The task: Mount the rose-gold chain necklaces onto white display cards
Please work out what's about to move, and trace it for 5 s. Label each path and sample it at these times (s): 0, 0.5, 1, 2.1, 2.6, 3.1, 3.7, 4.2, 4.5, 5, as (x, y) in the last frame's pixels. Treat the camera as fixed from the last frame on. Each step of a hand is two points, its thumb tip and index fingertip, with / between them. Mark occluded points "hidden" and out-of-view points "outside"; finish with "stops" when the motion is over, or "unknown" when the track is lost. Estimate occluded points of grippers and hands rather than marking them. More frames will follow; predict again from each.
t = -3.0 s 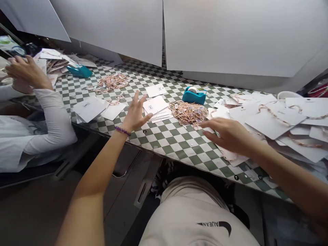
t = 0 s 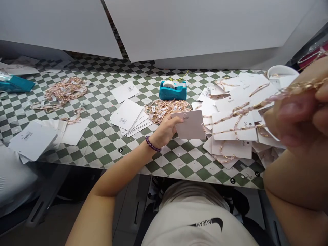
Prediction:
white display card: (191, 125) (191, 126) (189, 125) (194, 133) (194, 133) (193, 132) (194, 131) (200, 130) (201, 129) (202, 127)
rose-gold chain necklace: hidden hidden (221, 120) (199, 119) (199, 119) (196, 135) (193, 139) (196, 138) stops
left hand: (186, 119)/(188, 118) (189, 114)/(189, 118) (186, 113)/(184, 119) (194, 125)/(196, 124) (197, 129)/(195, 125) (196, 125)/(194, 122) (188, 117)/(190, 105) stops

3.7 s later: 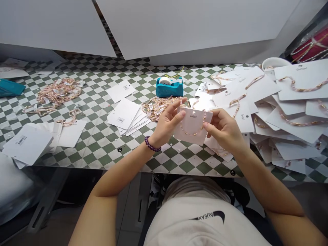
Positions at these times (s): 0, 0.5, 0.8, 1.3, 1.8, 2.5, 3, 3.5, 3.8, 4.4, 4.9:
white display card: (193, 126) (199, 124) (200, 123) (201, 120) (203, 123) (204, 120) (205, 120) (204, 121) (201, 115) stops
rose-gold chain necklace: (193, 133) (196, 132) (196, 131) (197, 130) (198, 131) (199, 131) (199, 130) (202, 132) (202, 127) stops
left hand: (187, 112)/(187, 99) (186, 112)/(188, 100) (186, 111)/(186, 97) (185, 111)/(187, 99) (185, 116)/(192, 111) (188, 112)/(181, 112) (190, 115)/(192, 111) (196, 125)/(197, 116) (193, 120)/(191, 109) (192, 120)/(190, 109) (194, 121)/(190, 113)
right hand: (202, 123)/(204, 118) (207, 121)/(212, 114) (208, 122)/(214, 115) (208, 127)/(217, 119) (208, 130)/(216, 130) (209, 130)/(217, 125) (211, 128)/(221, 119) (215, 123)/(222, 108) (220, 117)/(224, 104) (219, 116)/(224, 110) (220, 115)/(223, 105)

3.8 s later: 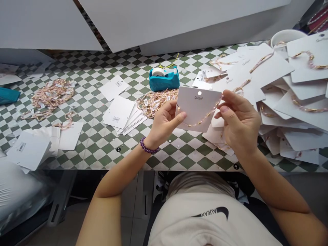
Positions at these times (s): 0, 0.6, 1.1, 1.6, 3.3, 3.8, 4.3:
white display card: (198, 109) (198, 109) (198, 109) (199, 109) hidden hidden (165, 149)
rose-gold chain necklace: (200, 122) (200, 122) (200, 123) (200, 124) (178, 153) (181, 151) (195, 153)
right hand: (219, 109)/(223, 93) (218, 108)/(224, 100) (219, 106)/(222, 94) (220, 107)/(217, 105) (201, 160)/(198, 139) (197, 161)/(194, 157) (215, 138)/(202, 137)

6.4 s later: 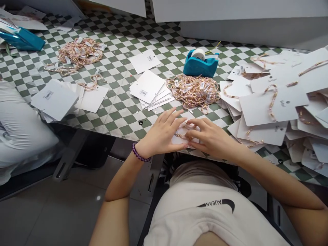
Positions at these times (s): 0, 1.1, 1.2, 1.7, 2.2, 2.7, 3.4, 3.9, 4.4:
left hand: (186, 143)/(186, 120) (183, 137)/(182, 134) (183, 137)/(182, 134) (184, 137)/(183, 131) (185, 138)/(182, 134) (186, 138)/(184, 130) (183, 134)/(182, 136) stops
right hand: (188, 142)/(188, 138) (193, 138)/(188, 136) (192, 139)/(188, 136) (190, 139)/(184, 134) (191, 139)/(184, 138) (191, 137)/(186, 133) (190, 138)/(189, 133) (190, 137)/(192, 138) (214, 65)/(214, 53)

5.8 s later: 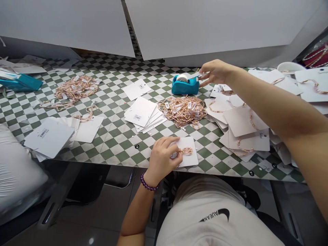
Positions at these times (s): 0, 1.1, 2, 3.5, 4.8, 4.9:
piece of clear tape: (195, 75) (200, 81) (205, 111) (181, 153) (180, 150) (180, 151)
right hand: (198, 72)/(200, 71) (201, 80)/(200, 83) (202, 102)/(205, 101) (184, 156)/(188, 158) (183, 153)/(181, 151) (183, 154)/(184, 154)

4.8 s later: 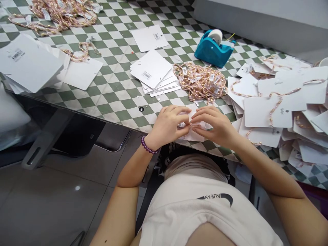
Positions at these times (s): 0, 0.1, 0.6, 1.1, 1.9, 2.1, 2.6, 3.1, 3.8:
right hand: (193, 127)/(192, 124) (194, 127)/(195, 127) (203, 135)/(204, 135) (198, 131)/(196, 127) (194, 127)/(191, 125) (193, 127)/(190, 119) (198, 125)/(191, 123) (195, 122)/(193, 117) (193, 120)/(192, 113)

